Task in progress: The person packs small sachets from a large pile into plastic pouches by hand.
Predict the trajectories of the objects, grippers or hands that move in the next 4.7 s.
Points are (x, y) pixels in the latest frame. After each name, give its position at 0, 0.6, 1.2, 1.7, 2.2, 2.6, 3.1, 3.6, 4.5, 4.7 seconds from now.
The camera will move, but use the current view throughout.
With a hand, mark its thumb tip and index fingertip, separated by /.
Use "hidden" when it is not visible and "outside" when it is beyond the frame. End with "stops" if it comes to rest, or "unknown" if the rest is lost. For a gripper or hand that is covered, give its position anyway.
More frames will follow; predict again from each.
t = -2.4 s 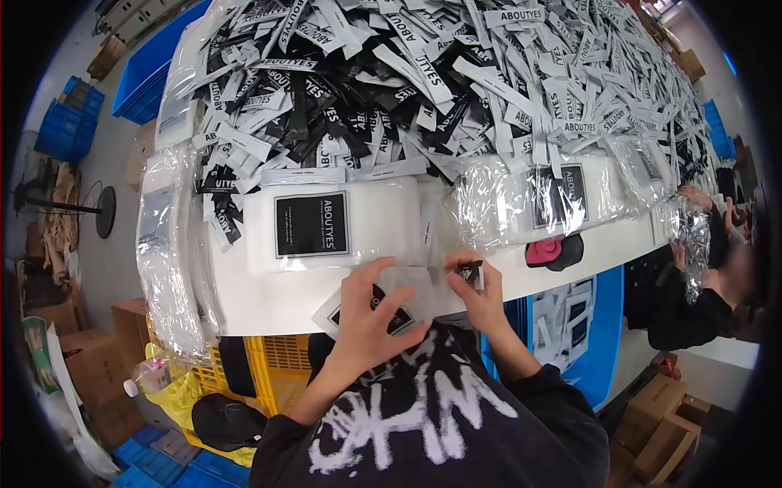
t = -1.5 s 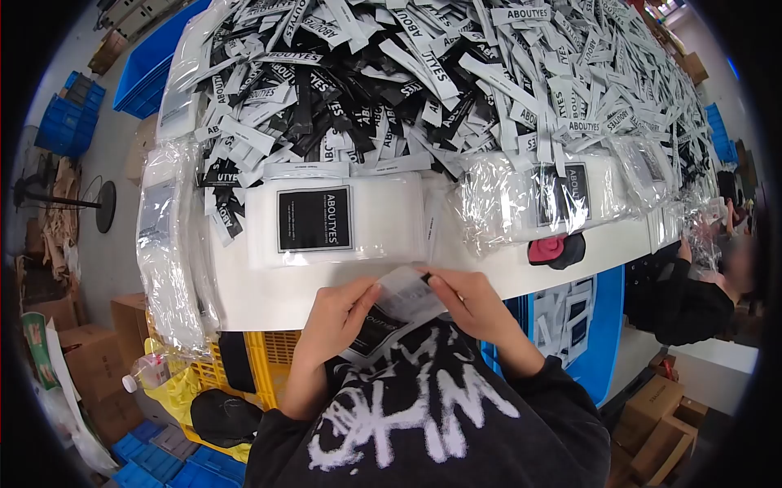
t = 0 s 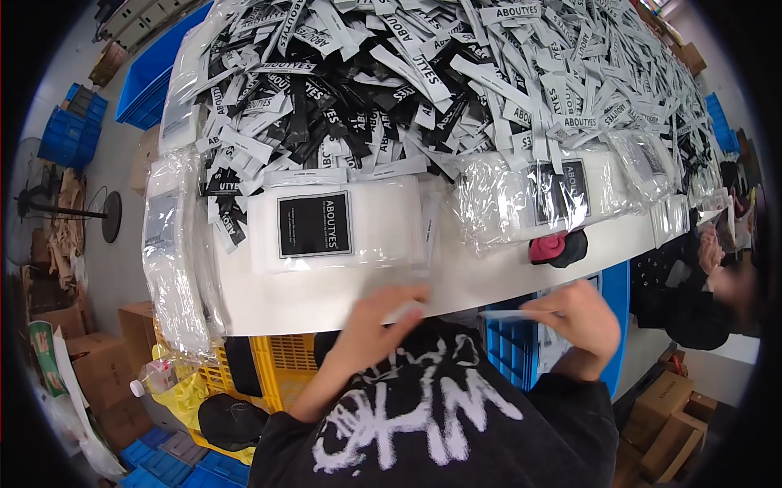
clear plastic pouch with black label: (340, 224) (340, 224) (340, 224) (340, 224) (340, 226) (321, 251) (356, 278) (342, 300) (369, 310) (375, 310)
pair of black and white sachets: (430, 229) (430, 229) (451, 195) (370, 158) (480, 303) (477, 299) (425, 288) (381, 322) (491, 272) (451, 281)
left hand: (418, 308)/(424, 295) (369, 269)/(358, 230) (367, 269)/(356, 230) (352, 255)/(348, 227) (349, 251)/(347, 231) (340, 287)/(338, 261) (388, 317)/(372, 272) (380, 307)/(371, 286) (426, 317)/(410, 268) (437, 325)/(421, 274)
right hand: (532, 322)/(527, 305) (427, 271)/(423, 237) (417, 200)/(411, 193) (372, 158)/(358, 141) (444, 270)/(453, 271) (447, 280)/(449, 287) (401, 289)/(404, 287) (389, 309)/(366, 267) (494, 258)/(479, 250) (460, 267)/(441, 268)

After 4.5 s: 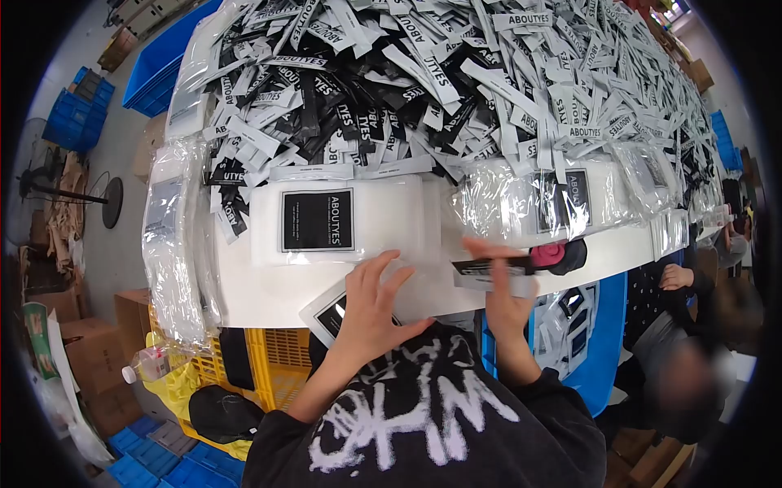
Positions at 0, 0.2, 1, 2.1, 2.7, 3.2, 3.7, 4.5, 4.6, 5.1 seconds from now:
clear plastic pouch with black label: (367, 307) (373, 308) (391, 324) (525, 321) hidden hidden hidden hidden hidden hidden
clear plastic pouch with black label: (342, 221) (342, 221) (342, 221) (342, 221) (342, 221) (342, 221) (340, 221) (371, 273) (362, 264) (359, 274)
pair of black and white sachets: (491, 274) (452, 282) (412, 319) hidden hidden hidden hidden hidden hidden hidden
pair of black and white sachets: hidden hidden hidden hidden (390, 163) (403, 104) (468, 257) (416, 320) (423, 303) (424, 304)
left hand: (424, 317)/(411, 267) (434, 325)/(422, 273) (388, 303)/(386, 300) (399, 286)/(400, 266) (382, 265)/(375, 230) (382, 265)/(373, 227) (366, 258)/(361, 231) (405, 310)/(400, 294) (389, 299)/(391, 285) (386, 301)/(379, 277)
right hand: (495, 261)/(480, 252) (461, 267)/(442, 268) (416, 317)/(424, 324) (521, 318)/(517, 296) (406, 155)/(414, 158) (404, 111)/(405, 91) (467, 222)/(480, 235) (410, 320)/(406, 304) (406, 323)/(401, 284) (419, 292)/(420, 258)

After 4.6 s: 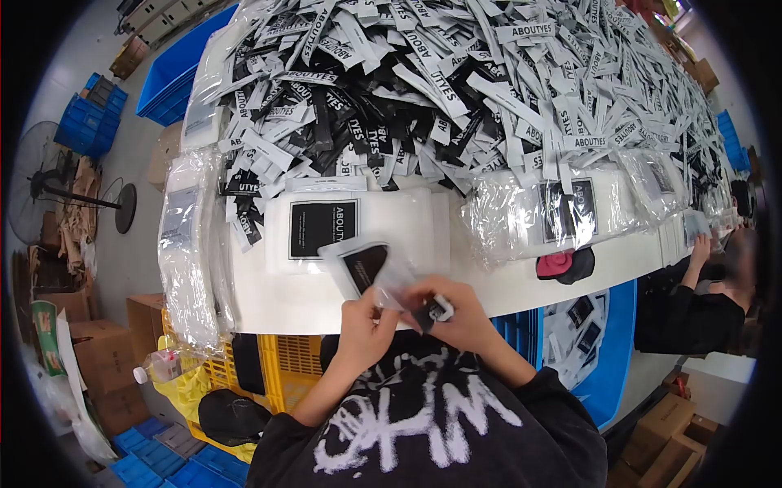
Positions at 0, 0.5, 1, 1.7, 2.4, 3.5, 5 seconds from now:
clear plastic pouch with black label: (373, 273) (370, 284) (388, 313) (380, 316) (385, 343) (398, 335) hidden
pair of black and white sachets: (431, 311) (432, 312) (490, 286) (459, 276) (416, 314) (412, 331) hidden
left hand: (398, 307)/(400, 294) (396, 309)/(389, 286) (436, 333)/(421, 291) (432, 327)/(415, 295) (391, 303)/(393, 298) (397, 316)/(391, 309) (392, 269)/(374, 237)
right hand: (414, 330)/(410, 293) (428, 301)/(427, 268) (459, 275)/(467, 283) (430, 287)/(420, 275) (432, 285)/(428, 276) (418, 310)/(421, 317) (402, 137)/(406, 121)

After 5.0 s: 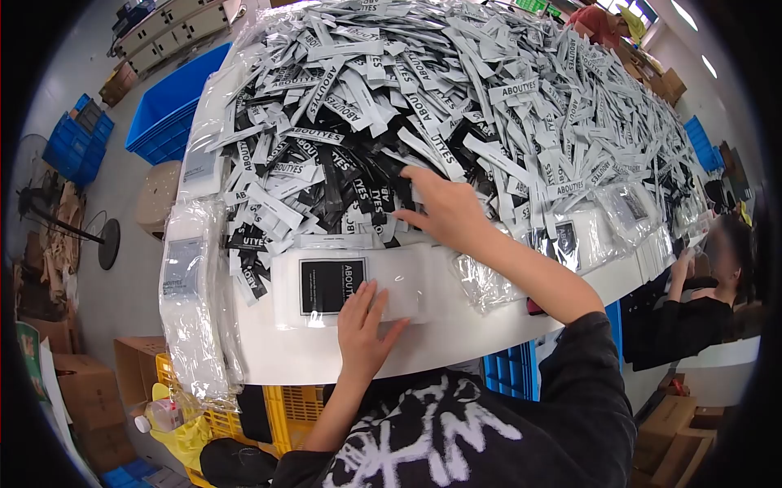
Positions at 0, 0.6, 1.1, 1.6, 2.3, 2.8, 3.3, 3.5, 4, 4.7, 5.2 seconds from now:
clear plastic pouch with black label: (357, 284) (360, 285) (389, 315) (369, 330) (402, 358) (399, 363) (404, 371) (406, 370) (410, 368) hidden hidden
pair of black and white sachets: (406, 189) (474, 324) (451, 329) (415, 366) (473, 326) (497, 330) (432, 344) (418, 365) hidden hidden hidden
left hand: (401, 319)/(383, 291) (365, 310)/(365, 296) (419, 360)/(428, 342) (411, 357)/(408, 338) (439, 367)/(442, 343) (447, 368)/(434, 342) (392, 344)/(395, 339) (396, 351)/(400, 345) (410, 358)/(407, 350) (406, 331)/(406, 321) (398, 323)/(390, 295)
right hand: (409, 199)/(414, 185) (460, 309)/(467, 312) (441, 335)/(445, 335) (419, 360)/(412, 322) (439, 345)/(447, 343) (494, 319)/(481, 314) (444, 331)/(443, 308) (438, 365)/(437, 364) (432, 365)/(424, 357) (557, 307)/(561, 274) (460, 229)/(469, 215)

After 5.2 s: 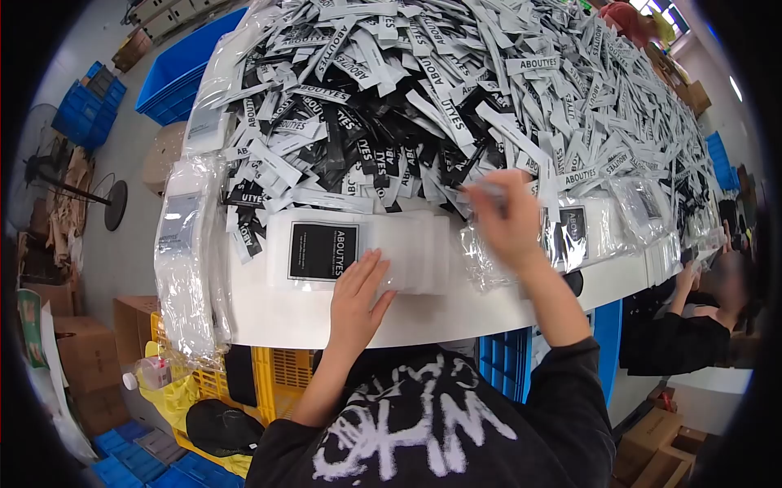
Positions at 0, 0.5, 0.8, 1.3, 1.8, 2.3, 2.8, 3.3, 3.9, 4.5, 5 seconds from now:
clear plastic pouch with black label: (351, 251) (340, 252) (338, 271) (355, 285) (367, 316) (347, 290) (382, 328) (384, 336) (381, 337) (393, 334) (407, 349)
pair of black and white sachets: (470, 195) (393, 168) (471, 309) (460, 318) (443, 322) (419, 316) (475, 309) (472, 304) (481, 310) (446, 310) (426, 346)
left hand: (391, 292)/(385, 261) (354, 279)/(351, 263) (354, 301)/(349, 293) (388, 301)/(382, 308) (417, 334)/(404, 337) (361, 319)/(350, 308) (429, 335)/(421, 306) (436, 357)/(428, 330) (432, 355)/(424, 328) (376, 312)/(378, 312) (396, 325)/(399, 319)
right hand: (463, 195)/(474, 181) (369, 150)/(377, 146) (452, 285)/(464, 295) (433, 313)/(433, 316) (421, 336)/(416, 330) (411, 319)/(405, 295) (455, 302)/(455, 303) (473, 290)/(456, 293) (482, 301)/(479, 293) (479, 290)/(481, 273) (457, 337)/(438, 331)

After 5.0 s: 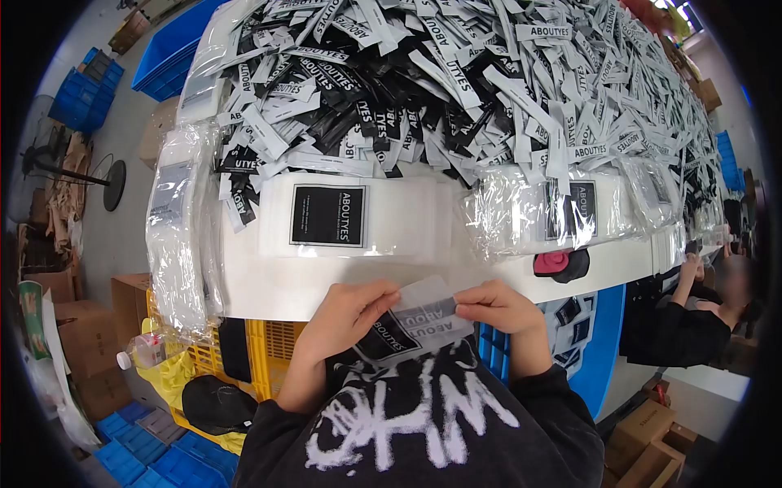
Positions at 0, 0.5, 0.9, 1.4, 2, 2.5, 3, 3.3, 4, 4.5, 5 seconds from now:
clear plastic pouch with black label: (406, 323) (405, 328) (405, 317) (413, 302) (515, 316) hidden hidden hidden hidden hidden hidden
clear plastic pouch with black label: (353, 216) (353, 216) (353, 216) (353, 216) (353, 216) (353, 216) (353, 216) (347, 218) (384, 287) (382, 289) (361, 290)
pair of black and white sachets: hidden hidden hidden hidden hidden (305, 160) (324, 132) (433, 192) (486, 257) (448, 296) (408, 301)
left hand: (393, 296)/(396, 290) (396, 301)/(397, 296) (405, 312)/(394, 308) (413, 301)/(411, 297) (403, 284)/(405, 275) (387, 263)/(379, 225) (383, 261)/(378, 229) (350, 250)/(351, 232) (421, 313)/(432, 293) (402, 315)/(399, 289) (379, 303)/(382, 299)
right hand: (459, 311)/(439, 305) (447, 319)/(435, 316) (435, 316)/(426, 311) (431, 308)/(420, 295) (533, 312)/(529, 300) (319, 173)/(305, 154) (329, 143)/(318, 127) (401, 160)/(420, 161) (461, 246)/(454, 261) (413, 303)/(431, 257) (397, 314)/(394, 267)

